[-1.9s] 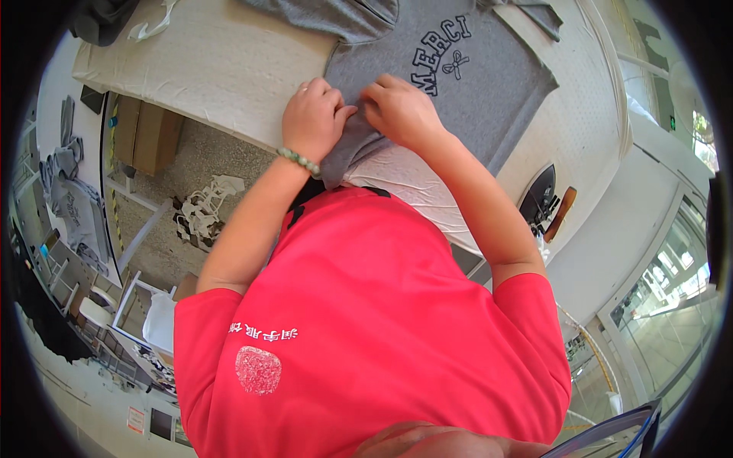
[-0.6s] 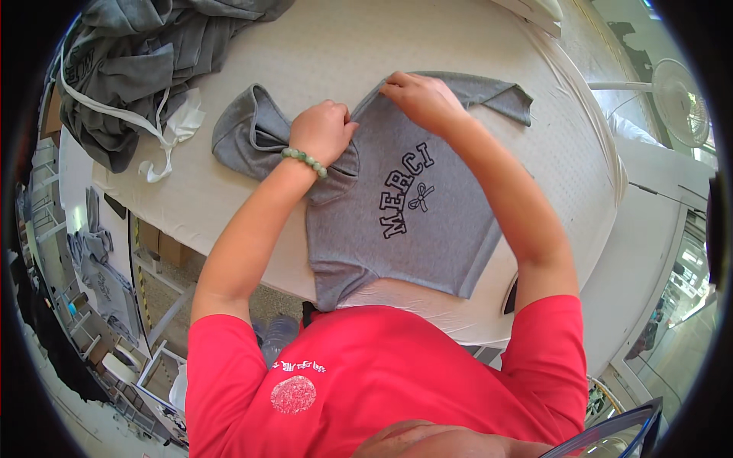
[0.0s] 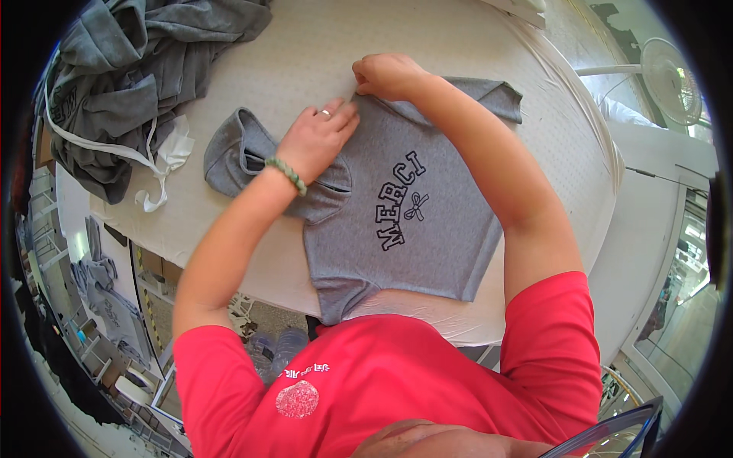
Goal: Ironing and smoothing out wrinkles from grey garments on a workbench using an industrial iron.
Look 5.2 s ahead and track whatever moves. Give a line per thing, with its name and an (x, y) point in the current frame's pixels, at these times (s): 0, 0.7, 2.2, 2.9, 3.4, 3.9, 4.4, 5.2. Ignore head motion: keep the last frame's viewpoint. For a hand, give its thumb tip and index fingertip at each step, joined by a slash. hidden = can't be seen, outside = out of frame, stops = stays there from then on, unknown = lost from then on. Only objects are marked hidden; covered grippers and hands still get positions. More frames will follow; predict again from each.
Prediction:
black iron with wooden handle: (516, 300) (516, 300) (516, 300) (516, 300) (534, 258) (385, 126) (352, 142) (323, 288)
left hand: (335, 132)/(348, 111) (326, 135)/(349, 102) (336, 117)/(365, 95) (322, 131)/(360, 96) (325, 131)/(363, 94) (324, 133)/(341, 116) (315, 246)/(311, 229) (323, 313)/(313, 298)
right hand: (369, 89)/(367, 85) (456, 54)/(456, 49) (404, 119)/(410, 110) (537, 268)/(563, 261) (547, 250)/(547, 264) (391, 106)/(416, 113) (358, 122)/(377, 111) (346, 272)/(354, 242)

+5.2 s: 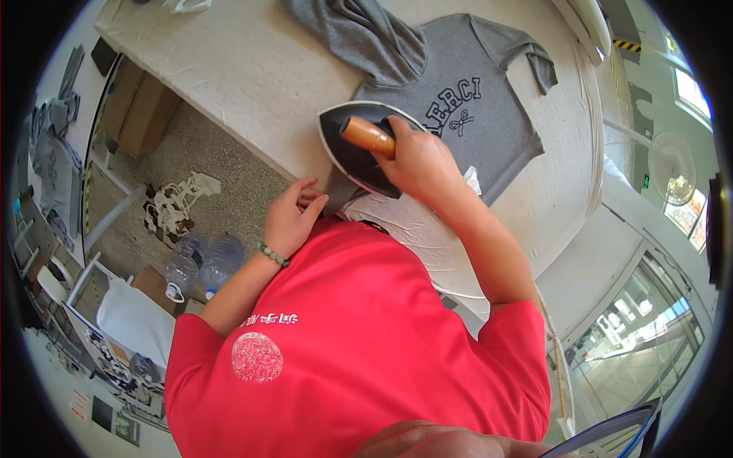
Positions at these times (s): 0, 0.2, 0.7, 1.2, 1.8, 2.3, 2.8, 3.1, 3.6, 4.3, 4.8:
grey MERCI hoodie: (454, 119) (454, 119) (452, 108) (454, 123) (453, 114) (453, 114) (467, 127) (475, 140) (474, 140) (470, 134) (469, 134)
black iron with wooden handle: (366, 147) (363, 121) (362, 136) (427, 204) (476, 266) (481, 256) (485, 247) (510, 270) stops
left hand: (318, 195)/(310, 176) (313, 189)/(304, 173) (332, 213)/(323, 218) (304, 192)/(303, 198) (424, 174)/(437, 154) (433, 226)/(451, 222) (441, 218)/(442, 216) (446, 214)/(451, 210) (450, 208)/(469, 202) (451, 209)/(469, 201) (450, 215)/(472, 201)
right hand: (381, 148)/(397, 124) (382, 112)/(398, 101) (376, 135)/(376, 114) (435, 205)/(441, 187) (479, 265)/(492, 255) (484, 257)/(493, 251) (493, 249)/(500, 243) (507, 259)/(522, 256) (456, 222)/(460, 222) (446, 219)/(450, 217) (450, 218)/(452, 212)

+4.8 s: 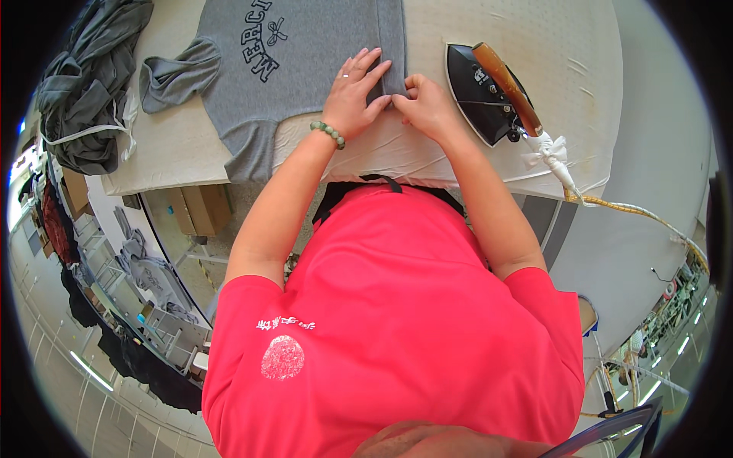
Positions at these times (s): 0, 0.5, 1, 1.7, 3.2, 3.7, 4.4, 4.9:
grey MERCI hoodie: (276, 34) (276, 35) (275, 36) (274, 35) (275, 49) stops
left hand: (387, 96)/(390, 63) (386, 96)/(388, 61) (388, 103)/(391, 65) (392, 106)/(396, 104) (386, 104)/(390, 109) (385, 105)/(390, 108) stops
right hand: (394, 99)/(401, 91) (394, 91)/(402, 89) (401, 98)/(411, 80) (497, 86)/(507, 59) (394, 102)/(403, 110) (391, 102)/(400, 109) (391, 93)/(395, 101) (402, 94)/(403, 104)

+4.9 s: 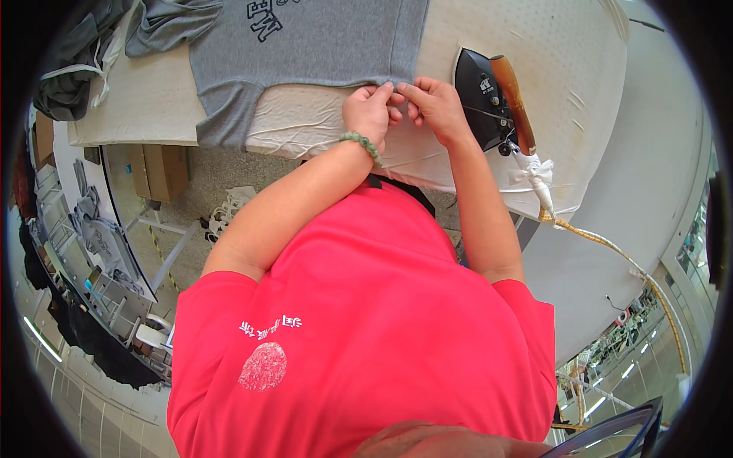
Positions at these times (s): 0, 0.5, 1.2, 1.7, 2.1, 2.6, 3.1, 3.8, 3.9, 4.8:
grey MERCI hoodie: (285, 9) (285, 4) outside stops
black iron with wooden handle: (488, 98) (488, 98) (481, 99) (389, 87) (411, 27) outside outside outside (431, 24) (479, 95)
left hand: (388, 83)/(389, 92) (388, 98)/(395, 108) (369, 120)/(390, 100) outside outside outside outside outside outside (224, 59)/(197, 46)
right hand: (402, 85)/(400, 95) (398, 97)/(389, 83) (508, 102)/(522, 87) (394, 117)/(402, 84) (413, 48)/(422, 18) outside outside outside (441, 12)/(466, 26) (498, 90)/(509, 95)

